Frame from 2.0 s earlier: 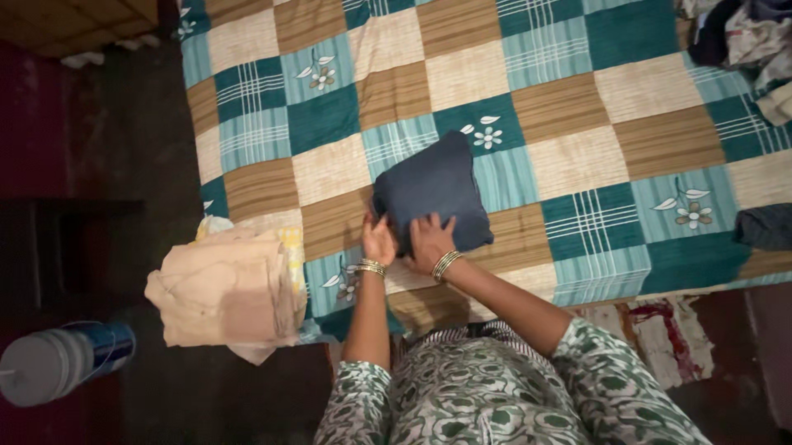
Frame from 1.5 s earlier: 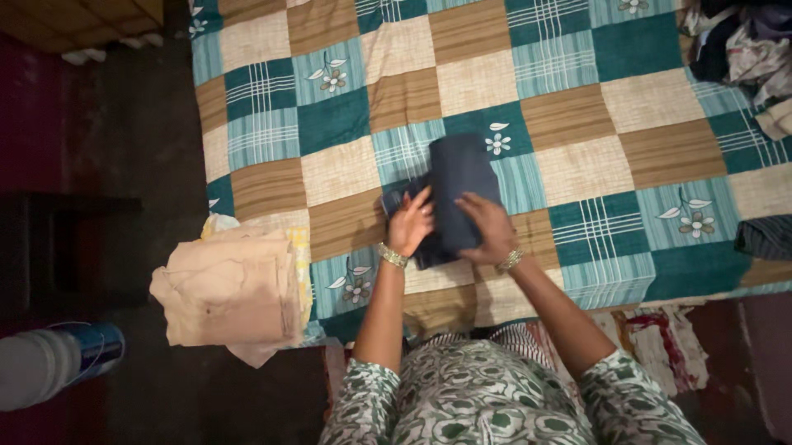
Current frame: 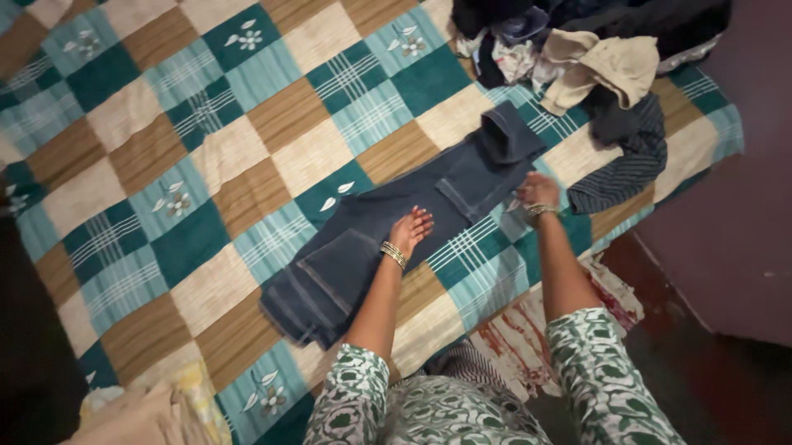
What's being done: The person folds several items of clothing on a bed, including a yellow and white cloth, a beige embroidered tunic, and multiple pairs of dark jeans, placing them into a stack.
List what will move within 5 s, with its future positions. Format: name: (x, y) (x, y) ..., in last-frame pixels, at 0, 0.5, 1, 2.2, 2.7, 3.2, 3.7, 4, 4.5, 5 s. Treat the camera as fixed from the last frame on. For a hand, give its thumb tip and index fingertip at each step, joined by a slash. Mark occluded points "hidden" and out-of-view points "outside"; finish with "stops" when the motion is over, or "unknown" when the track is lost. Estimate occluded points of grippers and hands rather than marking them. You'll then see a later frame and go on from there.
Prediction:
dark blue jeans: (396, 229) (390, 225) (385, 226) (379, 234) (368, 232) (332, 263) (330, 257) (334, 262) (327, 259) (335, 268)
left hand: (414, 206)/(424, 205) (457, 185)/(451, 190) (427, 171)/(431, 174) (393, 223)/(367, 208) (411, 238)/(388, 223) (421, 285)/(409, 269) (318, 270)/(290, 288) (296, 273)/(291, 291) (320, 274)/(300, 253) (294, 289)/(247, 303)
right hand: (531, 168)/(541, 164) (470, 167)/(483, 133) (449, 209)/(450, 190) (492, 197)/(500, 198) (448, 177)/(455, 172) (321, 321)/(315, 300) (372, 223)/(384, 206) (368, 238)/(375, 211) (323, 286)/(306, 265) (346, 219)/(357, 189)

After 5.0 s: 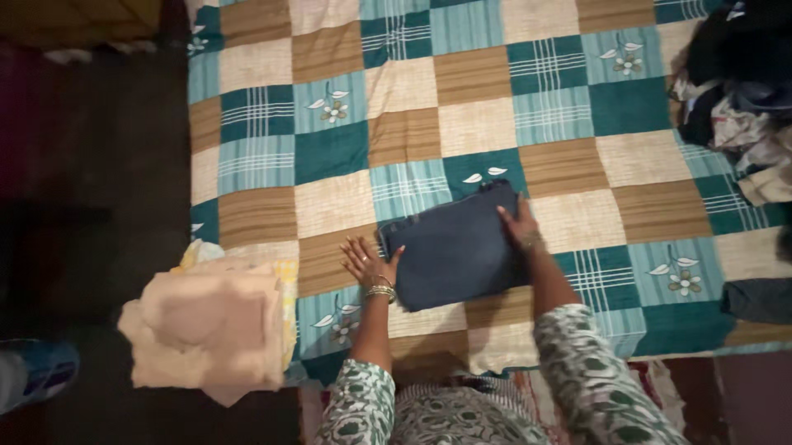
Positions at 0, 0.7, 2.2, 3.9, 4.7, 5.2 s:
dark blue jeans: (455, 247) (443, 214) (259, 184) stops
dark grey shorts: hidden hidden hidden outside (501, 210) (495, 216)
left hand: (404, 245)/(356, 235) (384, 234)/(385, 230) (518, 249)/(506, 212) (599, 244)/(564, 201) (498, 233)/(482, 232) (474, 244)/(470, 223)
right hand: (490, 207)/(513, 184) (484, 214)/(494, 191) (531, 267)/(536, 243) outside (561, 217)/(597, 209) (579, 208)/(597, 184)

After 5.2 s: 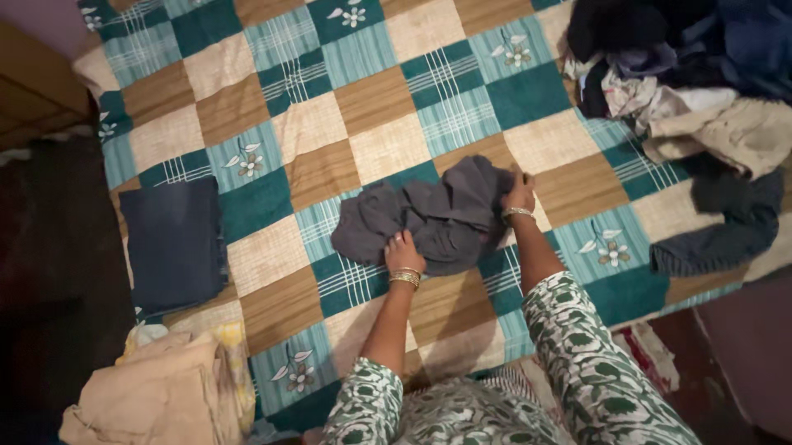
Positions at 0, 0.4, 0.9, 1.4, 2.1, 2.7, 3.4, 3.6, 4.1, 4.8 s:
dark grey shorts: (427, 220) (387, 175) (372, 125) (431, 213) (424, 170) (429, 169) (417, 200) (400, 184) (386, 176) (381, 120)
left hand: (415, 253)/(406, 233) (295, 134)/(299, 129) (264, 168)/(264, 148) (350, 287)/(350, 269) (309, 171)/(315, 161) (326, 244)/(333, 217) (370, 255)/(370, 235) (373, 223)/(374, 208) (365, 185)/(353, 172) (289, 81)/(291, 62)
right hand: (505, 192)/(515, 164) (504, 141)/(505, 138) (536, 120)/(533, 108) (548, 256)/(544, 252) (549, 127)/(543, 121) (557, 204)/(540, 180) (473, 185)/(460, 176) (385, 226)/(378, 209) (431, 204)/(434, 192) (455, 50)/(441, 34)

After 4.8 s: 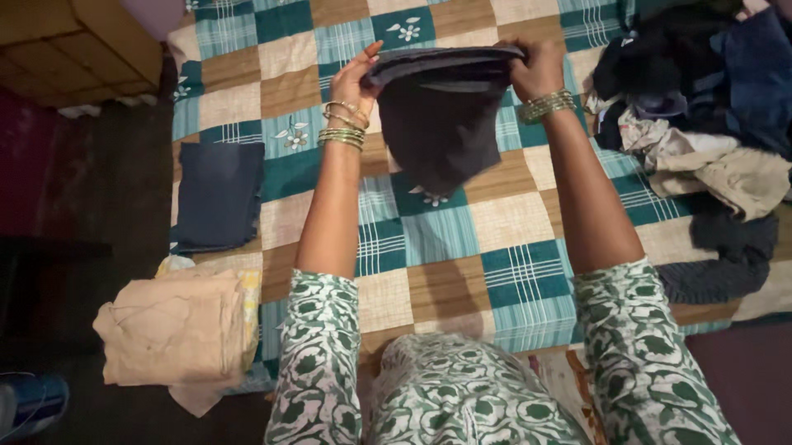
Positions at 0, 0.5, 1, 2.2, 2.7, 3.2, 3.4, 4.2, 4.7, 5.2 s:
dark grey shorts: (439, 111) (446, 195) (449, 190) (466, 144) (459, 227) (454, 226) (458, 219) (441, 210) (227, 202) (225, 205)
left hand: (370, 63)/(376, 48) (403, 243)/(410, 236) (411, 208)/(406, 208) (414, 166)/(410, 176) (413, 267)/(412, 264) (426, 242)/(410, 232) (429, 219)/(416, 215) (413, 209)/(415, 207) (196, 189)/(200, 186) (296, 193)/(265, 192)
right hand: (517, 62)/(507, 47) (485, 253)/(490, 247) (492, 211)/(496, 212) (514, 174)/(517, 173) (498, 281)/(519, 267) (477, 267)/(489, 253) (490, 240)/(498, 233) (470, 203)/(473, 205) (405, 217)/(408, 223) (403, 213)/(416, 234)

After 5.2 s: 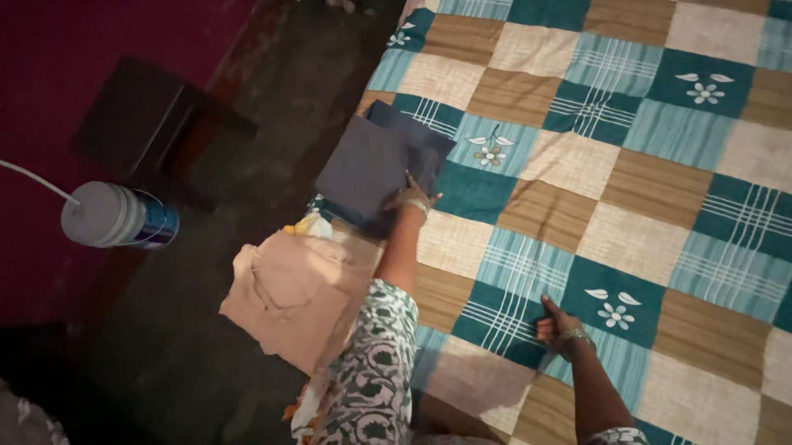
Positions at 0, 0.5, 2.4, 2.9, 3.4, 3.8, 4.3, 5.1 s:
dark grey shorts: (369, 169) (393, 161) stops
black trousers with white pockets: hidden hidden outside outside (656, 333) (635, 306) (602, 299) (578, 305)
left hand: (438, 193)/(407, 173) (500, 248)/(487, 213) (649, 421)/(652, 341) (641, 334)/(614, 286) (545, 291)/(536, 284) (499, 240)/(481, 221) (473, 305)/(450, 285) (440, 303)/(418, 288)
right hand: (540, 293)/(539, 321) (540, 294)/(529, 313) outside outside (657, 362)/(664, 369) (613, 359)/(598, 357) (681, 367)/(674, 366) outside

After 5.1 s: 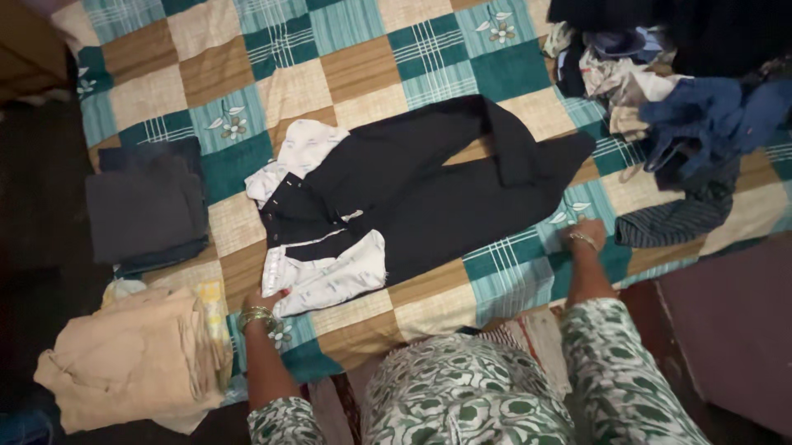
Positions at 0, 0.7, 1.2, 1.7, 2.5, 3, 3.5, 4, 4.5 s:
black trousers with white pockets: (402, 198) (407, 201) (403, 217) (407, 209) (409, 213) (433, 234) (431, 247) (420, 258) (423, 255)
left hand: (295, 287)/(275, 290) (281, 288)/(258, 295) (282, 246)/(244, 252) (314, 192)/(300, 195) (289, 204)/(268, 186) (281, 294)/(279, 270) (255, 286)/(261, 302) (258, 320)/(263, 338) (246, 314)/(265, 321)
right hand: (562, 215)/(576, 215) (608, 161)/(614, 150) (564, 187)/(589, 175) (508, 152)/(513, 144) (581, 96)/(581, 96) (612, 194)/(612, 191) (602, 199)/(629, 190) (587, 231)/(612, 234) (408, 215)/(414, 215)

